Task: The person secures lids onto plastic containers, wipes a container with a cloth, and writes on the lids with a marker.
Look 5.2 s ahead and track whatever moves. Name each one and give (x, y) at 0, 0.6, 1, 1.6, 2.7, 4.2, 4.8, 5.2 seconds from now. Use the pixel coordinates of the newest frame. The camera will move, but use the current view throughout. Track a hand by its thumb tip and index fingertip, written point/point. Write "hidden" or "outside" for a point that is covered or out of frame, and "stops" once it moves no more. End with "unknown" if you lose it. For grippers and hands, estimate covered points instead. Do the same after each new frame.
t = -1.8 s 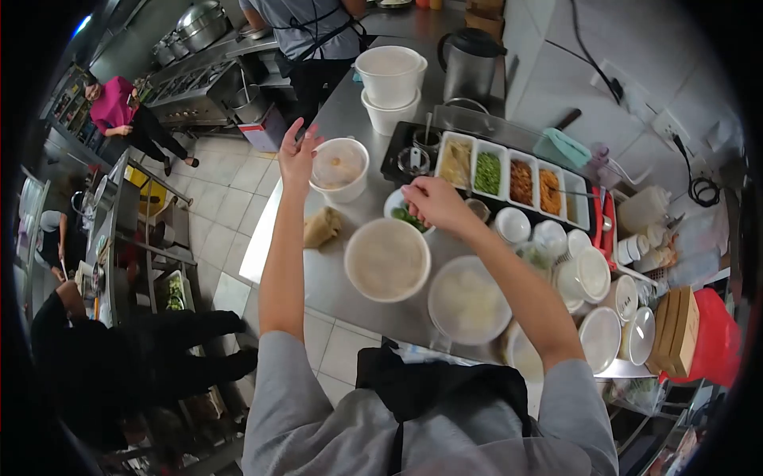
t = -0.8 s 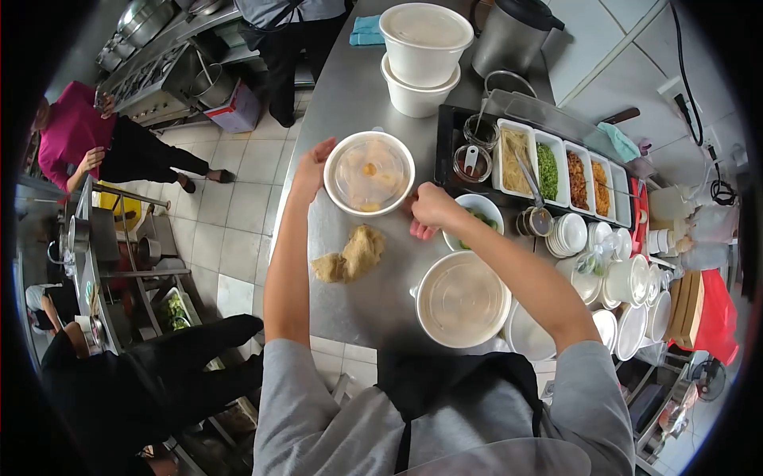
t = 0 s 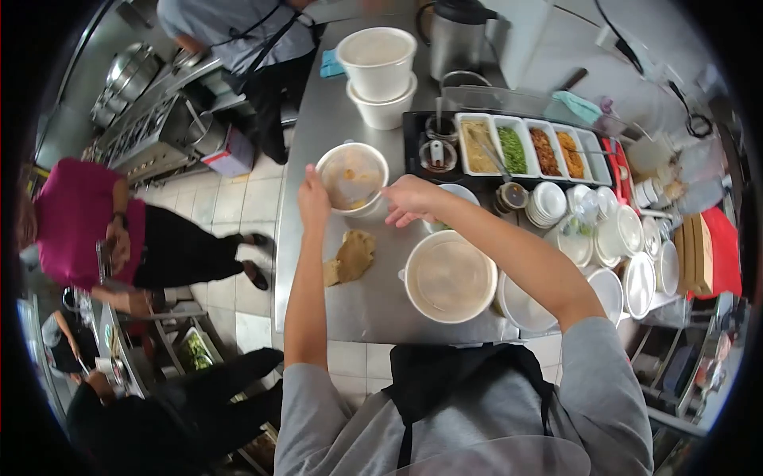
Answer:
white takeout tub with clear lid: (352, 178) (341, 179) (341, 179) (341, 179) (341, 179) (342, 194) stops
marker pen: hidden hidden hidden (583, 195) (318, 193) (339, 166) (340, 167) (349, 161)
black marker cap: hidden hidden hidden (578, 254) (322, 238) (283, 210) stops
left hand: (311, 167)/(320, 180) (411, 235)/(403, 202) (651, 213)/(648, 203) (499, 271)/(476, 240) (326, 238)/(345, 244) (300, 202)/(298, 210) stops
right hand: (381, 189)/(385, 201) (664, 208)/(655, 202) (612, 144)/(613, 148) (597, 154)/(571, 175) (295, 200)/(314, 216) (318, 179)/(330, 179) (319, 182)/(335, 183) (331, 173)/(345, 174)

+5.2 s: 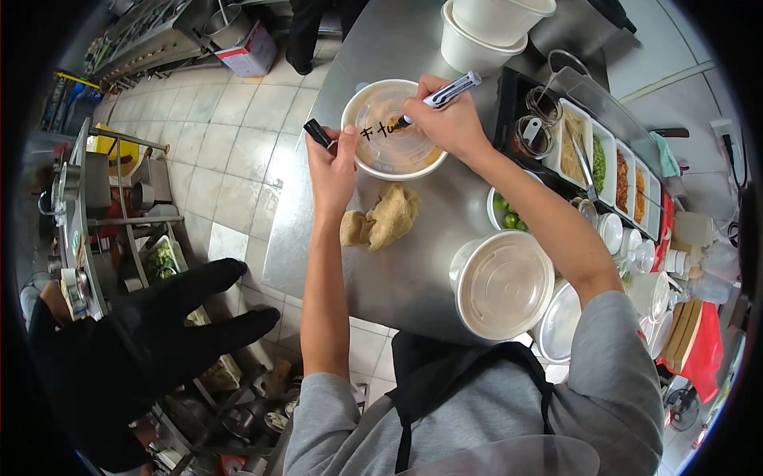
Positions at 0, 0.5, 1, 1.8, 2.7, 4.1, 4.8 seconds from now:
white takeout tub with clear lid: (393, 131) (393, 131) (393, 129) (463, 128) (666, 331) (662, 326) (661, 323)
marker pen: (439, 99) (443, 99) (459, 95) (615, 158) (684, 374) (689, 355) (689, 353)
black marker cap: (317, 133) (317, 134) (318, 134) (345, 117) (680, 325) (676, 339) (675, 334)
left hand: (349, 125)/(340, 137) (350, 127)/(339, 139) (351, 127)/(339, 140) (401, 104)/(374, 109) (682, 331)/(679, 324) (678, 339)/(675, 332) (678, 335)/(676, 325)
right hand: (407, 105)/(425, 114) (415, 104)/(431, 114) (429, 97)/(442, 108) (632, 124)/(595, 126) (693, 368)/(688, 363) (692, 356)/(690, 351) (692, 353)/(692, 349)

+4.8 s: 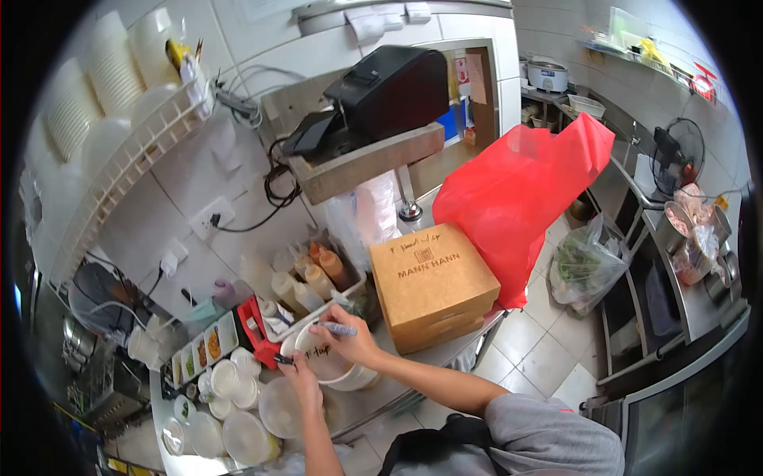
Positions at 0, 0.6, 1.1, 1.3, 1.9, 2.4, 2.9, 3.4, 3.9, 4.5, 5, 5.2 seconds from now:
white takeout tub with clear lid: (327, 353) (336, 348) (336, 348) (338, 347) (339, 350) (339, 350) (339, 350) (342, 345) (338, 344) (145, 417) (154, 409) (160, 401)
marker pen: (335, 327) (344, 325) (334, 330) (345, 328) (330, 319) (297, 361) (240, 303) hidden hidden hidden hidden hidden
black marker cap: (284, 359) (283, 361) (283, 359) (284, 359) (267, 359) (282, 388) hidden hidden hidden hidden hidden hidden
left hand: (295, 352)/(291, 349) (291, 353)/(296, 357) (290, 351)/(296, 356) (291, 351)/(296, 356) (274, 354)/(270, 352) (294, 393)/(286, 381) (294, 389)/(279, 375) (297, 368)/(296, 354) (313, 373)/(306, 358) (140, 440)/(146, 428) (145, 413)/(151, 415) (148, 417)/(148, 417)
right hand: (317, 328)/(328, 322) (322, 330)/(336, 334) (315, 338)/(329, 341) (327, 331)/(338, 336) (306, 321)/(312, 312) (282, 382)/(286, 380) (234, 313)/(245, 308) (269, 295)/(270, 287) (346, 330)/(342, 323) (278, 357)/(279, 344) (221, 388)/(235, 377) (196, 385)/(209, 374)

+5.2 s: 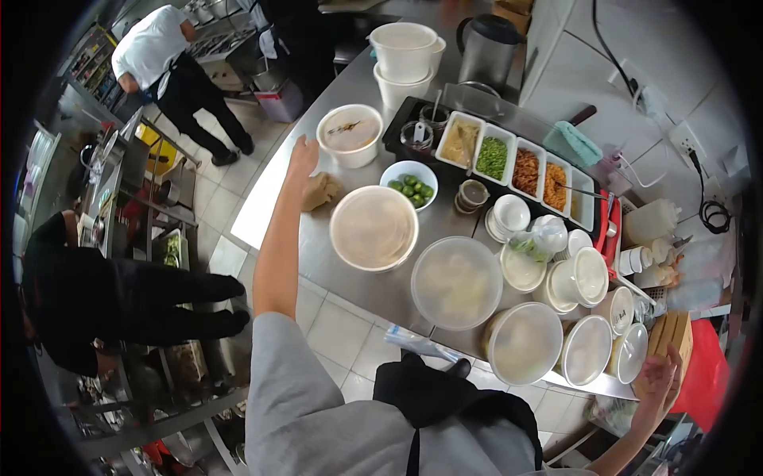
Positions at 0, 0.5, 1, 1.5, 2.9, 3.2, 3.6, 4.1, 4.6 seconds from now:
left hand: (315, 142)/(304, 137) (319, 192)/(303, 163) (345, 204)/(354, 201) (321, 197)/(324, 182) (606, 249)/(600, 266) (608, 267)/(606, 269) (601, 274)/(600, 271) (587, 115)/(557, 81) (394, 4)/outside
right hand: (673, 364)/(668, 346) (594, 363)/(593, 344) (584, 361)/(577, 343) outside (617, 340)/(606, 346) (609, 377)/(597, 383) (609, 374)/(599, 381) (609, 285)/(596, 302) (427, 52)/(426, 67)

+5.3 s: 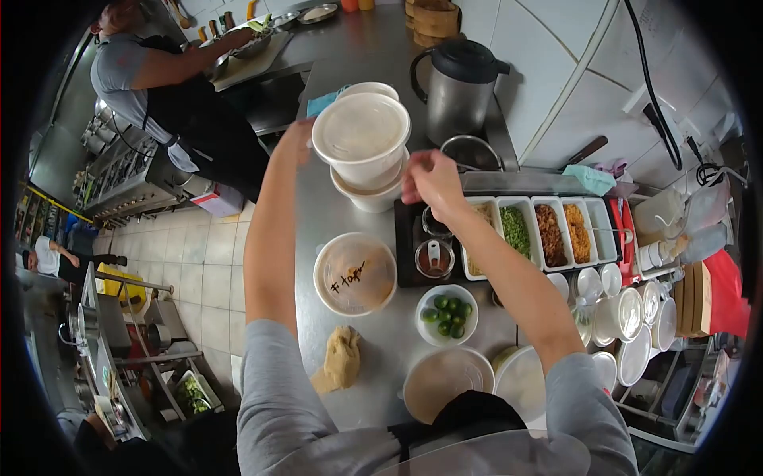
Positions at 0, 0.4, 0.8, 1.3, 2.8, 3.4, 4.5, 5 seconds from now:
white takeout tub with clear lid: (361, 138) (336, 215) (340, 260) stops
left hand: (328, 118)/(336, 119) (283, 188)/(294, 197) (273, 248)/(267, 226) (668, 324)/(660, 330) (620, 271)/(625, 271) (619, 271)/(626, 273) (702, 321)/(698, 296) (481, 390)/(395, 339)
right hand: (407, 155)/(408, 163) (375, 215)/(376, 192) (469, 305)/(456, 270) (633, 270)/(635, 268) (658, 372)/(648, 379) (658, 371)/(648, 378) (670, 395)/(660, 395) (567, 390)/(560, 384)

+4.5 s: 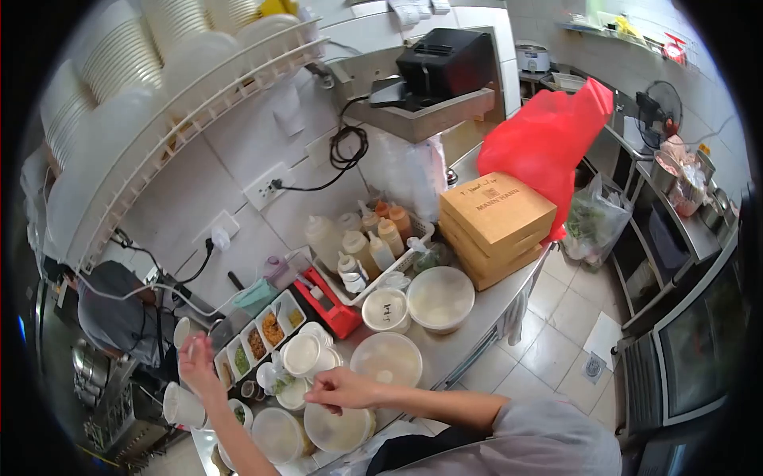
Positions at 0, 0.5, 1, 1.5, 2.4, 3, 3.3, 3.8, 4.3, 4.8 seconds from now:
left hand: (198, 341)/(190, 334) (145, 400)/(138, 396) (162, 369)/(162, 369) (184, 372)/(186, 369) (163, 365)/(164, 361) (207, 366)/(229, 370) (328, 320)/(349, 326) (323, 312)/(344, 312) (356, 302)/(355, 300) (144, 350)/(141, 343)
right hand: (306, 397)/(323, 401) (211, 416)/(219, 417) (182, 351)/(188, 350) (203, 356)/(206, 356) (175, 343)/(182, 340) (326, 304)/(340, 303) (329, 307)/(339, 306) (387, 362)/(392, 374) (390, 373)/(396, 388) (231, 380)/(249, 387)

